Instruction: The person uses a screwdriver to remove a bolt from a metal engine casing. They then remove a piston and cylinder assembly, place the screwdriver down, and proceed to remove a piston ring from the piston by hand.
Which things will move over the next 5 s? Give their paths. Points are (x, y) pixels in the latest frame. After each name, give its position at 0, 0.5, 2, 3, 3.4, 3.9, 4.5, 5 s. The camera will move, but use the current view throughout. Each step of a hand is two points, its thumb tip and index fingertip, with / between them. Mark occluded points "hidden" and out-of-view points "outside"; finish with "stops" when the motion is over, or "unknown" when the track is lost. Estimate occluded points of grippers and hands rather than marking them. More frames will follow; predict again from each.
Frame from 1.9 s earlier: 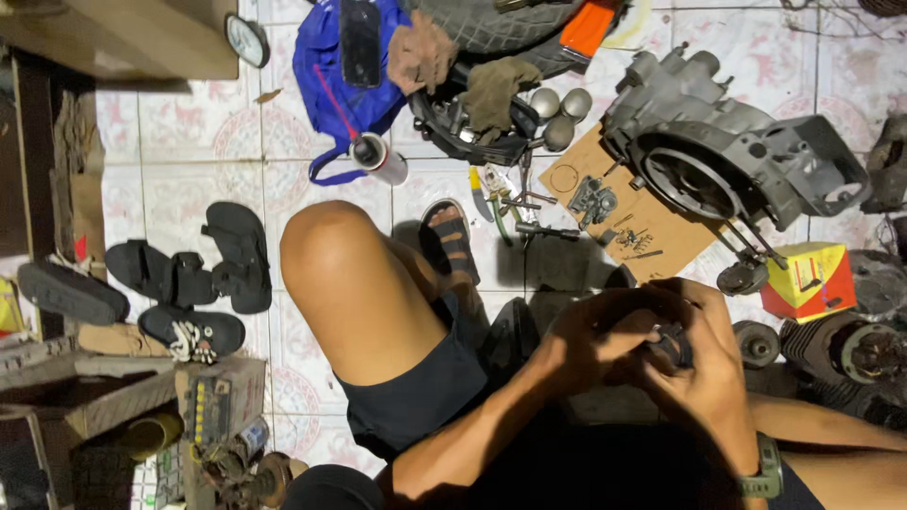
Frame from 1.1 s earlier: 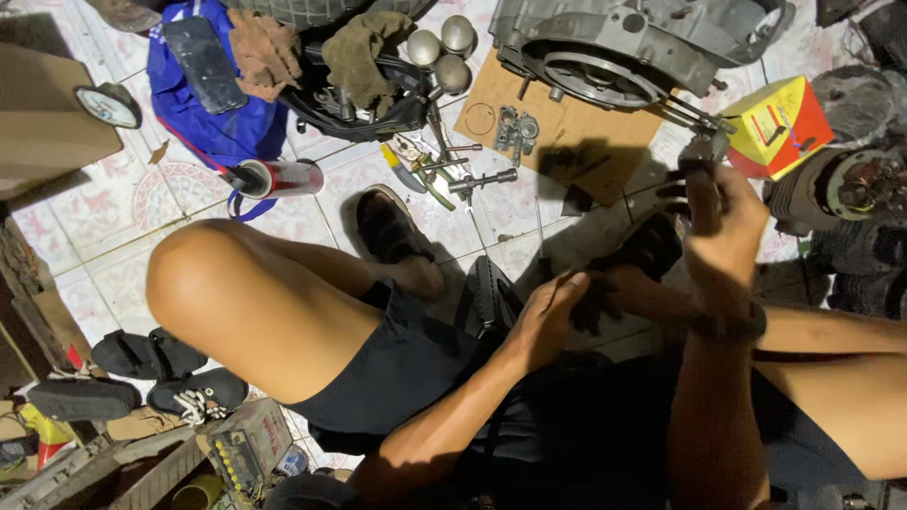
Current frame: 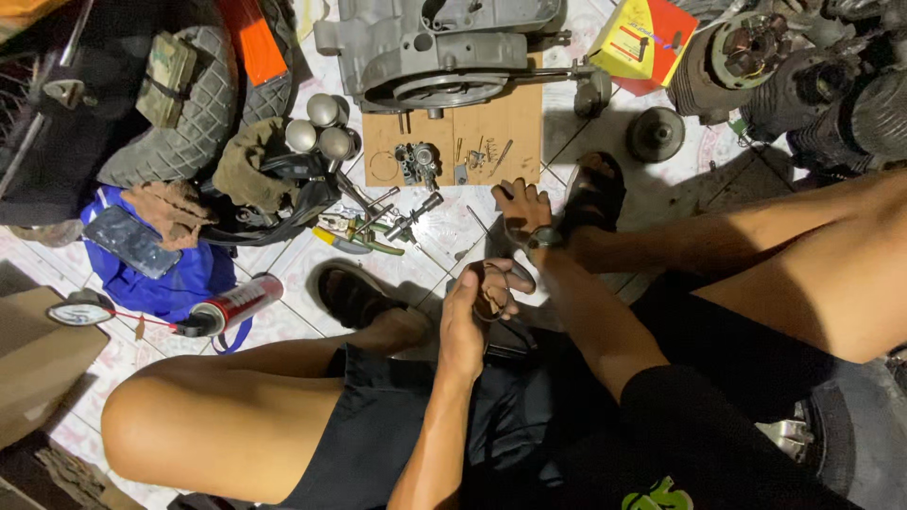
thin metal piston ring: (489, 300) (492, 301) (418, 321) (312, 339) (351, 290) (441, 294) (478, 343) (531, 390)
small grey piece of sandpaper: hidden hidden (513, 174) (467, 245) (473, 223) (535, 158) (615, 277) (604, 298)
left hand: (468, 274)/(508, 264) (467, 277)/(510, 264) (375, 358)/(407, 242) (240, 349)/(296, 273) (290, 283)/(351, 239) (393, 278)/(449, 250) (446, 325)/(485, 301) (544, 410)/(573, 355)
right hand: (508, 201)/(499, 192) (509, 194)/(514, 181) (528, 198)/(539, 151) (492, 259)/(476, 219) (474, 222)/(482, 226) (541, 154)/(544, 139) (635, 281)/(636, 249) (619, 300)/(611, 279)

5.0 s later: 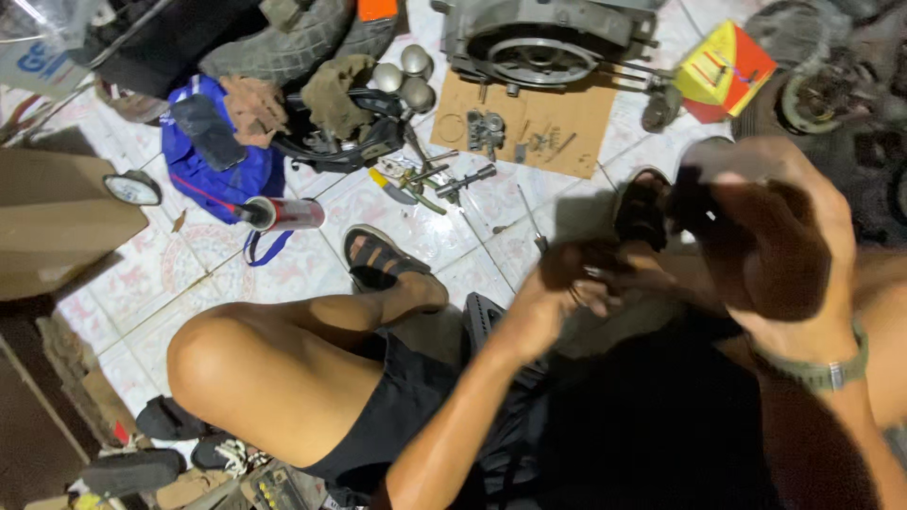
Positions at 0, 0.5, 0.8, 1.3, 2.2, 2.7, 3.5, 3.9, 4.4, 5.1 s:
thin metal piston ring: (590, 293) (518, 183) (497, 160) (475, 122) (476, 124) (486, 117) (476, 124) (484, 121) (483, 108) (511, 124)
small grey piece of sandpaper: (704, 184) (639, 80) (607, 99) (576, 93) (551, 126) (542, 136) (537, 125) (542, 125) (518, 130) (511, 141)
left hand: (599, 312)/(639, 268) (472, 156)/(541, 108) (446, 140)/(495, 91) (437, 124)/(470, 64) (456, 166)/(449, 59) (503, 184)/(469, 70) (480, 158)/(448, 68) (493, 164)/(458, 69) (502, 157)/(472, 73) (517, 167)/(495, 89)
right hand: (720, 186)/(714, 170) (636, 99)/(639, 32) (603, 104)/(599, 62) (564, 106)/(580, 76) (560, 137)/(563, 101) (541, 156)/(541, 116) (544, 148)/(551, 104) (545, 137)/(536, 123) (523, 161)/(501, 102) (527, 165)/(527, 114)

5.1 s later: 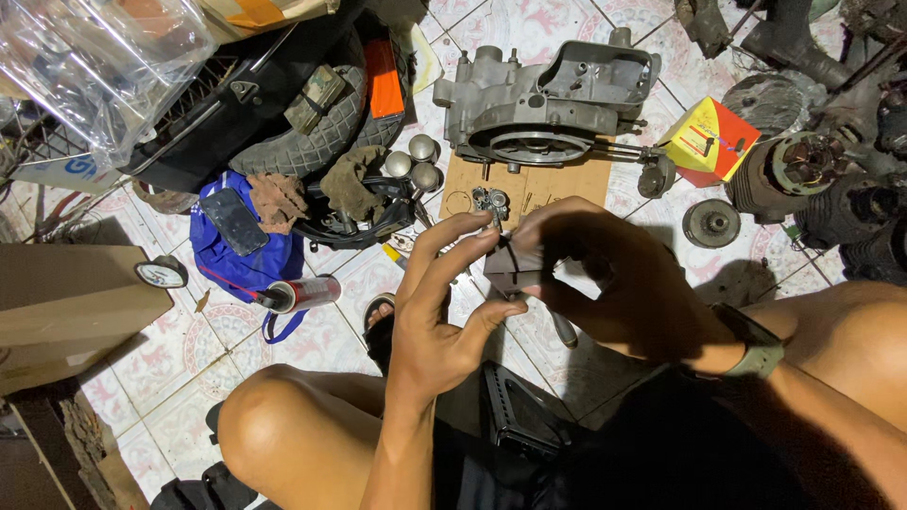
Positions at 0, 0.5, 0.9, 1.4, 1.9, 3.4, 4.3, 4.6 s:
thin metal piston ring: (512, 264) (502, 267) (460, 252) hidden hidden hidden (501, 267) (506, 269)
small grey piece of sandpaper: (513, 266) (500, 269) (513, 241) (523, 260) (508, 261) (506, 250) (499, 257) (505, 245)
left hand: (520, 301)/(495, 235) (520, 305)/(493, 229) (464, 270)/(440, 208) (545, 302)/(498, 236) (454, 253)/(477, 246) (463, 263)/(477, 238) (519, 294)/(473, 210) (524, 302)/(462, 208)
right hand: (529, 286)/(525, 244) (530, 281)/(524, 277) (546, 245)/(519, 228) (537, 252)/(559, 266) (543, 244)/(540, 241) (533, 261)/(525, 253) (533, 272)/(527, 261) (523, 261)/(527, 240)

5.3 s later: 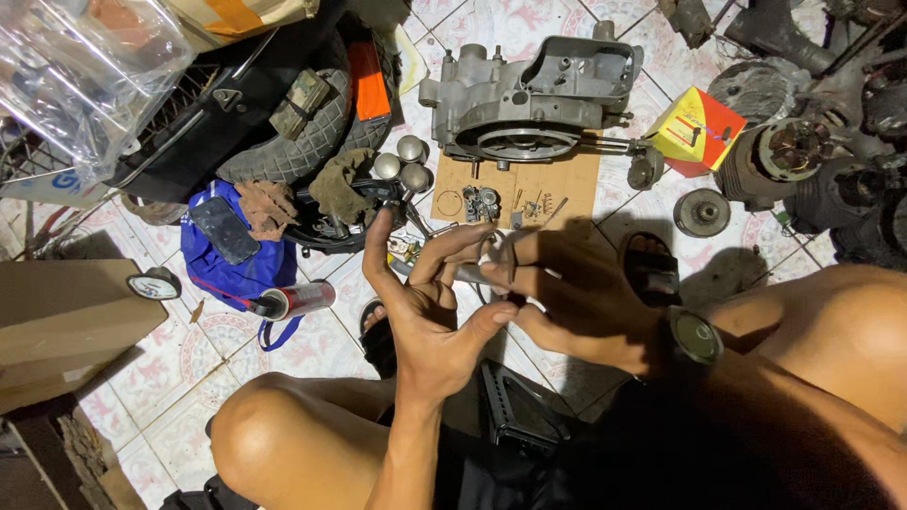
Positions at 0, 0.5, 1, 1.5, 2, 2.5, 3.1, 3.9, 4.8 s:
thin metal piston ring: (495, 268) (499, 277) (494, 281) (494, 283) (497, 293) (490, 294) (495, 298) (495, 302) (495, 309)
small grey piece of sandpaper: (489, 276) (499, 280) (496, 280) (495, 272) (490, 278) (478, 299) (484, 285) stops
left hand: (510, 313)/(392, 214) (512, 326)/(389, 224) (504, 332)/(384, 227) (501, 335)/(388, 230) (500, 342)/(386, 234) (493, 346)/(380, 238) (496, 356)/(383, 244) (501, 356)/(398, 260) (498, 364)/(410, 261)
right hand: (506, 284)/(493, 267) (503, 273)/(495, 265) (497, 284)/(492, 270) (505, 278)/(497, 265) (512, 306)/(500, 295) (494, 324)/(495, 300) (505, 316)/(485, 302) (534, 320)/(525, 332) (502, 297)/(508, 287)

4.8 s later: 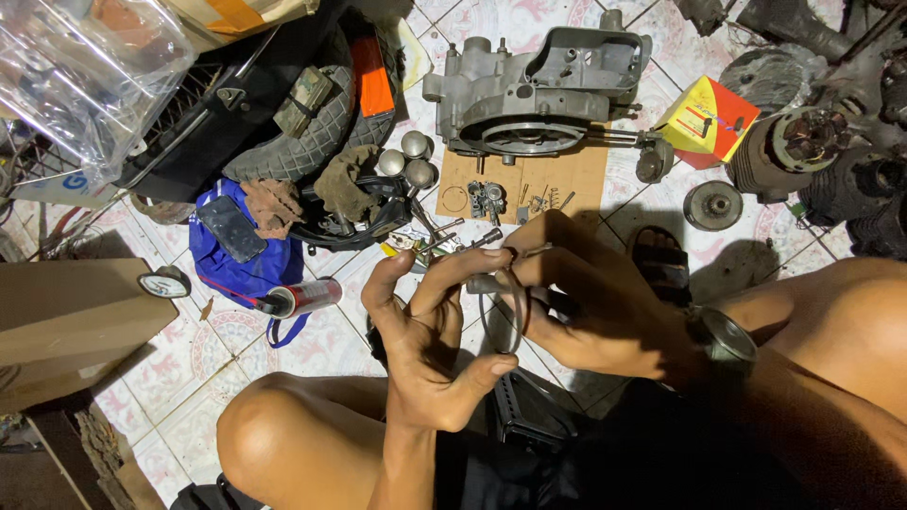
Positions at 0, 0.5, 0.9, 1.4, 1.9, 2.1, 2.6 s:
thin metal piston ring: (500, 309) (502, 302) (507, 298) (505, 296) (490, 295) (491, 294) (489, 278)
small grey piece of sandpaper: (492, 285) (488, 311) (504, 287) (508, 285) (492, 292) (492, 290) (518, 285)
left hand: (504, 365)/(413, 261) (507, 355)/(412, 263) (512, 347)/(409, 267) (511, 349)/(410, 268) (496, 348)/(395, 268) (496, 347)/(396, 266) (491, 321)/(391, 251)
right hand: (507, 296)/(513, 286) (501, 312)/(496, 299) (506, 299)/(494, 281) (507, 299)/(505, 280) (496, 324)/(496, 293) (497, 316)/(503, 297) (522, 274)/(511, 267)

